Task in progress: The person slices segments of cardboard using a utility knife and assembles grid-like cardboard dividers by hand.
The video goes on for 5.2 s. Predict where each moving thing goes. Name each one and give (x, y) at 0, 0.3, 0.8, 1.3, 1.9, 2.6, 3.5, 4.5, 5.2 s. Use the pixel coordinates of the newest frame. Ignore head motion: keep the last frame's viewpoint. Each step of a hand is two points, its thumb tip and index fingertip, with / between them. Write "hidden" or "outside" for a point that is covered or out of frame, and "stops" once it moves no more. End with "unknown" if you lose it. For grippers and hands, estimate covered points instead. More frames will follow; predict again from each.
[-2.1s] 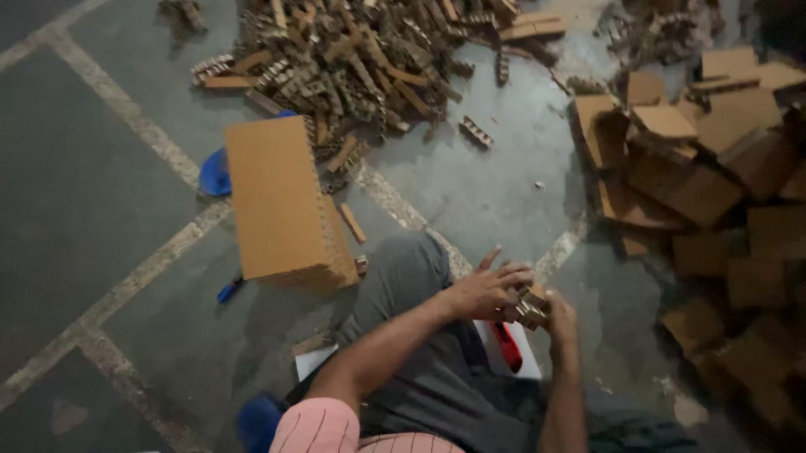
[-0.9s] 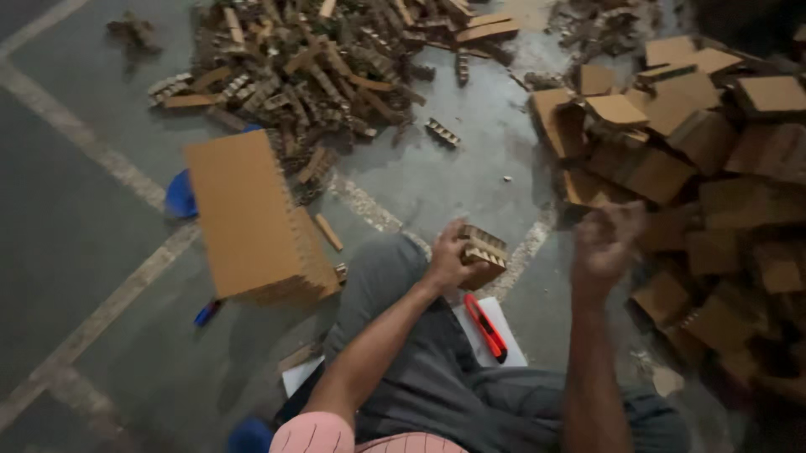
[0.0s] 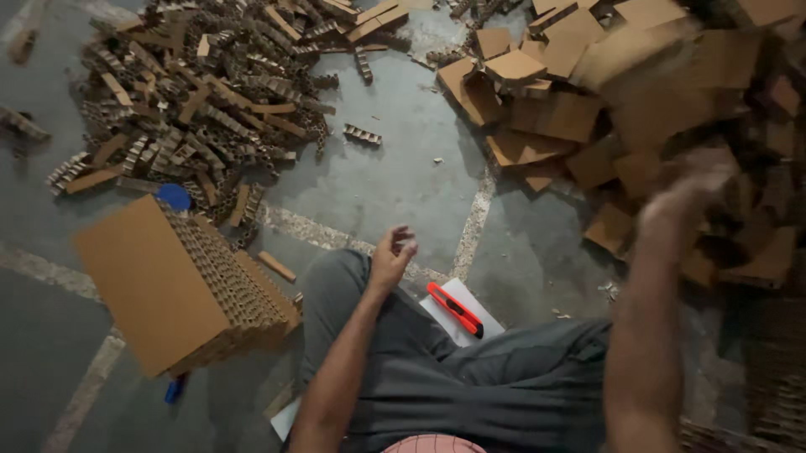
red utility knife: (455, 310) (455, 310) (433, 299) (484, 244) (448, 258) (413, 229) (414, 227) (459, 313) (459, 313)
honeycomb cardboard piece: (149, 284) (149, 284) (141, 285) (397, 189) (421, 242) (422, 240) (424, 235) (459, 261) (462, 268)
left hand: (415, 245)/(409, 228) (381, 266)/(368, 240) (206, 286)/(86, 277) (404, 243)/(389, 174) (411, 262)/(408, 225) (411, 253)/(406, 222) (406, 241)/(405, 218) (441, 283)/(436, 255) (439, 288)/(444, 259)
right hand: (619, 144)/(621, 138) (501, 262)/(509, 248) (445, 314)/(446, 296) (477, 266)/(480, 257) (451, 281)/(454, 250) (421, 256)/(420, 227) (424, 244)/(419, 222) (466, 260)/(470, 244) (488, 257)/(473, 251)

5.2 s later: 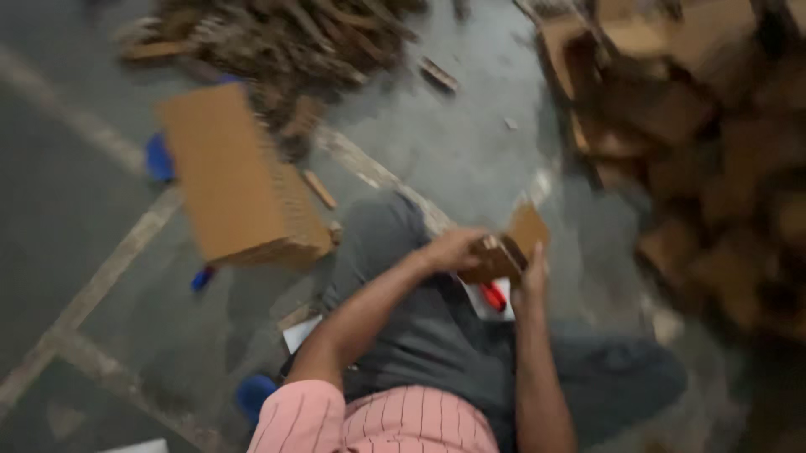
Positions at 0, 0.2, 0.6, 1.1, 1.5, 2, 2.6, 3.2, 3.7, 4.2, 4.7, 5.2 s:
red utility knife: (494, 296) (494, 296) (494, 296) (494, 296) (494, 296) (494, 296) (494, 296) (494, 296) (494, 296) (471, 261) (560, 251) (495, 216)
honeycomb cardboard piece: (506, 248) (511, 244) (512, 251) (509, 248) (500, 250) (479, 218) (491, 247) (507, 249) hidden hidden hidden hidden
honeycomb cardboard piece: (220, 172) (220, 172) (220, 172) (220, 172) (220, 172) (220, 172) (220, 172) (220, 172) (220, 172) (247, 139) (480, 180) (478, 198)
narrow cardboard strip: hidden hidden hidden hidden (516, 251) (564, 246) hidden hidden hidden hidden hidden hidden
left hand: (482, 262)/(496, 234) (496, 257)/(493, 237) (499, 263)/(502, 238) (487, 266)/(494, 250) (489, 267)/(497, 244) (493, 237)/(482, 212) (477, 264)/(489, 247) (482, 254)/(481, 235) (341, 171)/(299, 136) (306, 185)/(232, 114) (462, 216)/(484, 157) (463, 219)/(470, 181)
right hand: (541, 244)/(525, 234) (531, 247)/(543, 239) (534, 247)/(531, 237) (539, 240)/(546, 232) (506, 244)/(512, 244) (552, 250)/(564, 262) (506, 215)/(494, 210) (544, 230)/(542, 220) (522, 247)/(529, 233) (479, 270)/(486, 258) (547, 252)/(558, 246) (493, 240)/(505, 211)

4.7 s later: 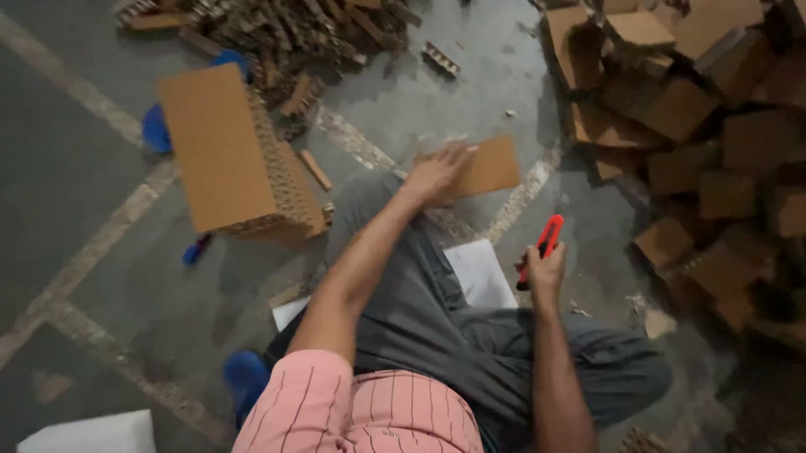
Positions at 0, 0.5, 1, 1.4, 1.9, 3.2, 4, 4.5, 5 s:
red utility knife: (544, 247) (480, 204) (471, 171) (470, 169) (470, 197) (492, 270) stops
honeycomb cardboard piece: (469, 169) (466, 186) (467, 183) (468, 182) (469, 187) (506, 235) (494, 239) stops
left hand: (449, 205)/(474, 146) (450, 208)/(460, 170) (456, 197)/(464, 167) (455, 192)/(464, 166) (457, 199)/(467, 169) (482, 245)/(490, 216) (478, 260)/(484, 237) (489, 247)/(478, 229) (490, 237)/(489, 212)
right hand: (531, 247)/(543, 242) (478, 231)/(492, 202) (472, 207)/(481, 180) (472, 207)/(483, 179) (478, 231)/(482, 202) (540, 239)/(526, 222) (522, 233)/(510, 225) (517, 237)/(537, 219) (519, 233)/(533, 222)

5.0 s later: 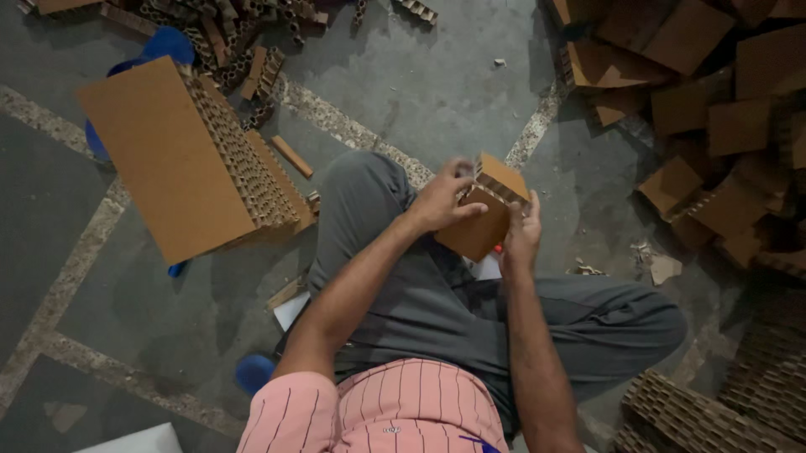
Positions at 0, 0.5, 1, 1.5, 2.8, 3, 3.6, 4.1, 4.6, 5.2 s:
red utility knife: (499, 249) (499, 249) (499, 249) (499, 249) (499, 249) (499, 249) (460, 223) (504, 197) (497, 187) (457, 146)
honeycomb cardboard piece: (487, 208) (498, 200) (485, 193) (482, 210) (543, 177) hidden hidden hidden hidden hidden
honeycomb cardboard piece: (165, 159) (165, 159) (165, 159) (165, 159) (165, 159) (165, 159) (129, 146) (466, 103) (450, 156) (453, 156)
left hand: (484, 211)/(481, 183) (479, 224)/(481, 195) (481, 217)/(478, 196) (485, 223)/(490, 198) (472, 185)/(468, 168) (430, 181)/(417, 142) (217, 171)/(112, 128) (457, 167)/(469, 85) (421, 182)/(439, 138) (441, 161)/(447, 132)
right hand: (515, 203)/(528, 187) (532, 195)/(533, 181) (482, 204)/(499, 189) (517, 189)/(512, 196) (578, 157)/(576, 150) (683, 118)/(696, 103) (457, 232)/(473, 205) (495, 207)/(508, 202) (494, 208)/(510, 182) (459, 180)/(468, 149)

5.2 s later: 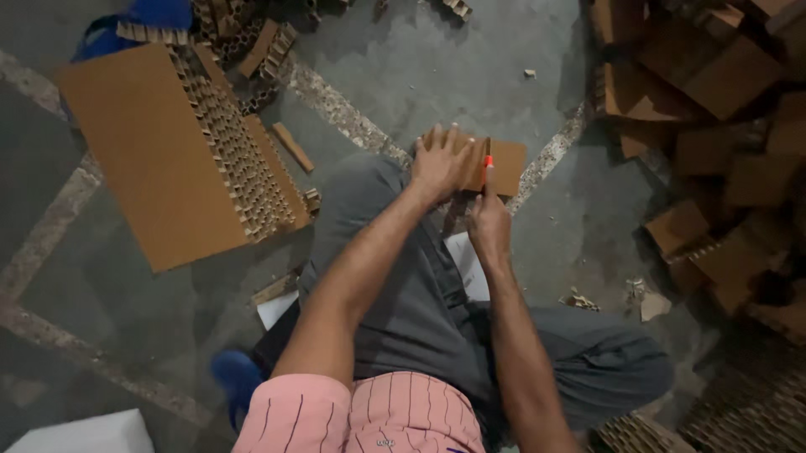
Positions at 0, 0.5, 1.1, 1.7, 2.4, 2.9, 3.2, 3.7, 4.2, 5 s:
red utility knife: (489, 167) (485, 159) (480, 151) (464, 247) (501, 284) stops
honeycomb cardboard piece: (474, 165) (476, 163) (476, 162) (466, 152) (506, 215) (501, 223) (517, 211) (504, 219) (498, 220) (494, 248)
left hand: (460, 169)/(471, 138) (463, 171)/(470, 137) (461, 166)/(471, 134) (455, 178)/(463, 121) (494, 247)/(498, 211) (496, 246)/(496, 210) (497, 244)/(507, 222) (498, 253)/(512, 226) (502, 249)/(507, 221) (500, 253)/(510, 235)
right hand: (479, 197)/(494, 165) (479, 192)/(494, 159) (485, 173)/(490, 141) (469, 256)/(475, 234) (530, 218)/(525, 206) (528, 225)/(532, 213) (544, 220)/(523, 209) (519, 238)/(528, 228) (583, 218)/(565, 223) (535, 211)/(512, 212)

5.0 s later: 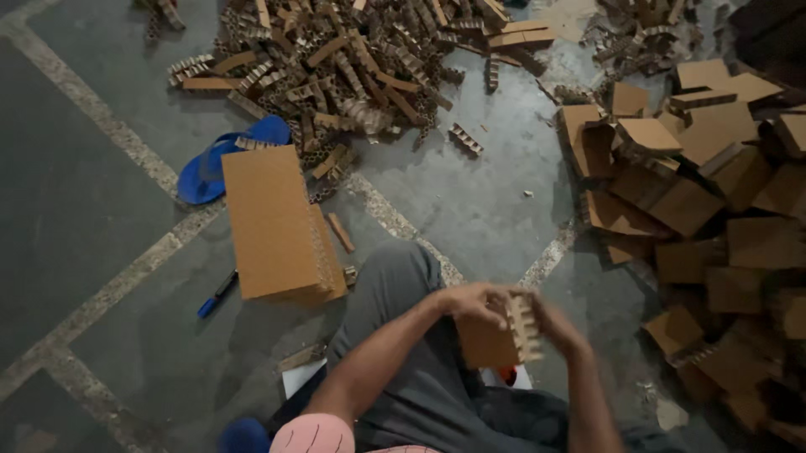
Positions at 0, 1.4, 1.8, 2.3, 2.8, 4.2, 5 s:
red utility knife: (508, 374) (495, 307) (566, 303) (520, 279) (514, 251) (511, 240) (493, 343)
honeycomb cardboard piece: (271, 221) (321, 180) (500, 235) (502, 248) (496, 251) (503, 244) (512, 266)
left hand: (503, 326)/(513, 313) (363, 225)/(316, 165) (479, 273)/(509, 216) (480, 263)/(497, 234) (485, 258)/(495, 227) (486, 260)/(497, 224) (504, 276)/(498, 257)
right hand: (533, 293)/(515, 296) (491, 322)/(503, 309) (549, 313)/(559, 302) (510, 301)/(530, 275) (506, 281)/(520, 254) (509, 261)/(516, 238) (528, 290)/(539, 282)

